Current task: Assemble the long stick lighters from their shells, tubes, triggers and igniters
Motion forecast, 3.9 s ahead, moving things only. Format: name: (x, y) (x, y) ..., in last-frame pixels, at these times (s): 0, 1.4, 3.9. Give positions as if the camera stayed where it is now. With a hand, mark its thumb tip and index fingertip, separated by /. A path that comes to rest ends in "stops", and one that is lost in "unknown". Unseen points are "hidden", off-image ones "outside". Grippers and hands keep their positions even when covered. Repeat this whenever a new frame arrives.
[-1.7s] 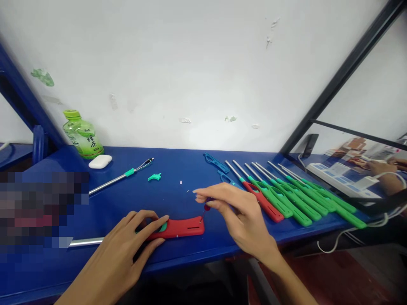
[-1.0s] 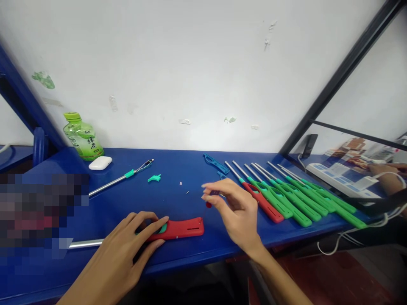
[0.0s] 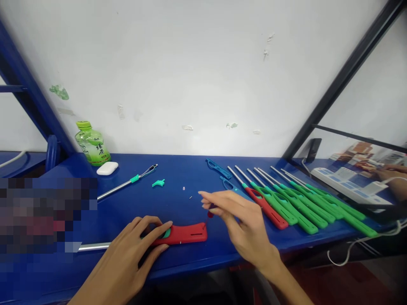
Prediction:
red stick lighter: (173, 235) (173, 234) (303, 201)
small red and purple screwdriver: (211, 211) (207, 216) (198, 200)
left hand: (167, 241)/(174, 222) (168, 241)/(174, 221) (147, 232)/(156, 221)
right hand: (214, 206)/(198, 195) (212, 208)/(194, 191) (275, 188)/(274, 190)

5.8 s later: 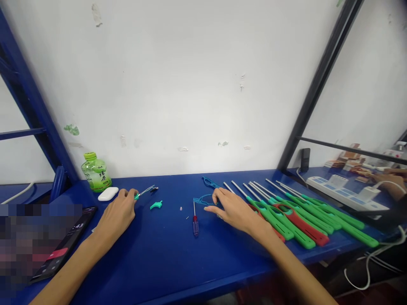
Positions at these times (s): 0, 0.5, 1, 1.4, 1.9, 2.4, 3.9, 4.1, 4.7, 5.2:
metal tube with green collar and igniter wires: (127, 205) (127, 203) (125, 197) (129, 248) (139, 265) (141, 259) (145, 254) (146, 254) (144, 255) (143, 258)
blue lighter shell half: (211, 183) (209, 183) (194, 200) (175, 264) (179, 258) stops
left hand: (140, 204)/(136, 196) (143, 200)/(139, 193) (142, 189)/(140, 185) (142, 245)/(149, 230) (149, 267)/(161, 250) (149, 257)/(158, 252) (149, 253)/(156, 259) (149, 253)/(158, 257) (144, 260)/(160, 256) (147, 261)/(161, 259)
right hand: (206, 208)/(215, 206) (211, 188)/(212, 181) (202, 211)/(198, 198) (187, 273)/(182, 267) (189, 267)/(183, 231) (187, 269)/(182, 265) (188, 267)/(183, 257) (189, 265)/(184, 258) (194, 258)/(183, 260) (196, 257)/(183, 260)

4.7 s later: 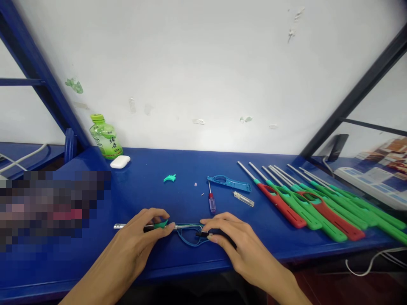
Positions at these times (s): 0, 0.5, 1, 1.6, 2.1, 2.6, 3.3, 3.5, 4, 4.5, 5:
green plastic trigger: (170, 178) (170, 178) (170, 178) (170, 178) (170, 178) (170, 178) (170, 178) (170, 178) (171, 178) (175, 190) (197, 232)
left hand: (160, 230)/(174, 226) (162, 231)/(176, 230) (162, 231)/(178, 228) (164, 230)/(172, 229) (162, 232)/(170, 222) (181, 231)/(187, 223) (183, 226)/(187, 231) (184, 224)/(190, 226) (168, 184)/(173, 175) (171, 189)/(175, 187) (177, 227)/(196, 224)
right hand: (211, 234)/(200, 234) (213, 234)/(200, 235) (214, 233)/(200, 236) (211, 234)/(208, 231) (212, 230)/(207, 234) (212, 231)/(207, 236) (212, 233)/(208, 238) (213, 233)/(208, 237) (211, 234)/(208, 236) stops

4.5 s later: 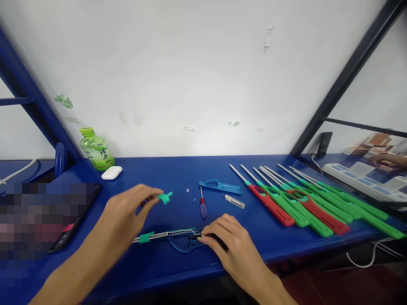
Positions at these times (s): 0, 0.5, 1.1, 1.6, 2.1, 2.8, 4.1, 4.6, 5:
green plastic trigger: (165, 198) (188, 239) (192, 239) (192, 236) stops
left hand: (161, 198)/(166, 195) (168, 235)/(187, 231) (176, 231)/(191, 233) (172, 228)/(189, 228) (174, 231)/(187, 234) (171, 230)/(176, 229) (168, 233)/(175, 234) (168, 235)/(175, 232) (175, 237)/(186, 234)
right hand: (202, 237)/(201, 242) (204, 237)/(202, 243) (203, 237)/(201, 243) (202, 237)/(201, 242) (192, 250)/(191, 233) (189, 241)/(187, 233) (191, 242)/(187, 234) (203, 240)/(196, 229) (208, 241)/(200, 238)

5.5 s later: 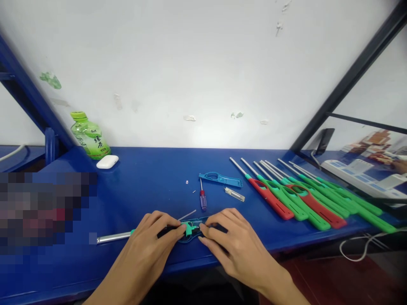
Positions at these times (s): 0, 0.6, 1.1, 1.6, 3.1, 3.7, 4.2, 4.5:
clear gas cartridge: (235, 194) (235, 194) (235, 194) (235, 194) (220, 194) (215, 205) stops
tiny white nozzle piece: (187, 182) (187, 182) (187, 182) (187, 182) (186, 188) (193, 196) (195, 195) (198, 197)
left hand: (178, 229)/(189, 231) (170, 226)/(176, 224) (164, 226)/(177, 224) (166, 229)/(177, 226) (185, 185)/(187, 187) (198, 194)/(193, 200) (200, 192)/(195, 197) (202, 196)/(197, 202)
right hand: (205, 235)/(200, 235) (196, 216)/(186, 219) (205, 219)/(188, 224) (203, 214)/(193, 213) (211, 196)/(210, 192) (208, 208)/(206, 207) stops

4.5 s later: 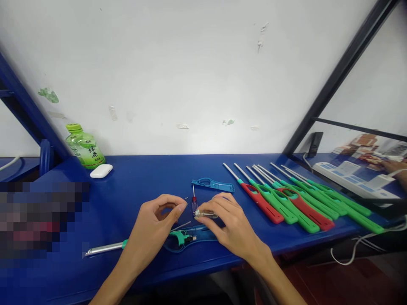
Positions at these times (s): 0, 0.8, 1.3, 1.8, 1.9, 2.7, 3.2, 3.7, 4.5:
clear gas cartridge: (205, 213) (206, 216) (207, 216) (207, 216) (207, 216) (206, 220) (207, 209) (204, 224) (203, 225)
tiny white nozzle piece: (186, 204) (195, 214) (192, 210) (195, 214) (196, 214) (197, 219) (197, 210) (193, 226) (192, 226)
left hand: (189, 203)/(186, 209) (198, 210)/(198, 216) (196, 208)/(192, 217) (198, 209)/(194, 222) (199, 210)/(194, 223) (197, 214)/(197, 230) (183, 217)/(185, 219) (185, 220)/(186, 232) (186, 221)/(187, 232)
right hand: (198, 217)/(197, 215) (199, 218)/(200, 217) (199, 219)/(201, 218) (200, 218)/(201, 217) (201, 217)/(202, 218) (205, 215)/(200, 222) (204, 212)/(199, 211) (201, 227)/(197, 223) (199, 228)/(195, 224)

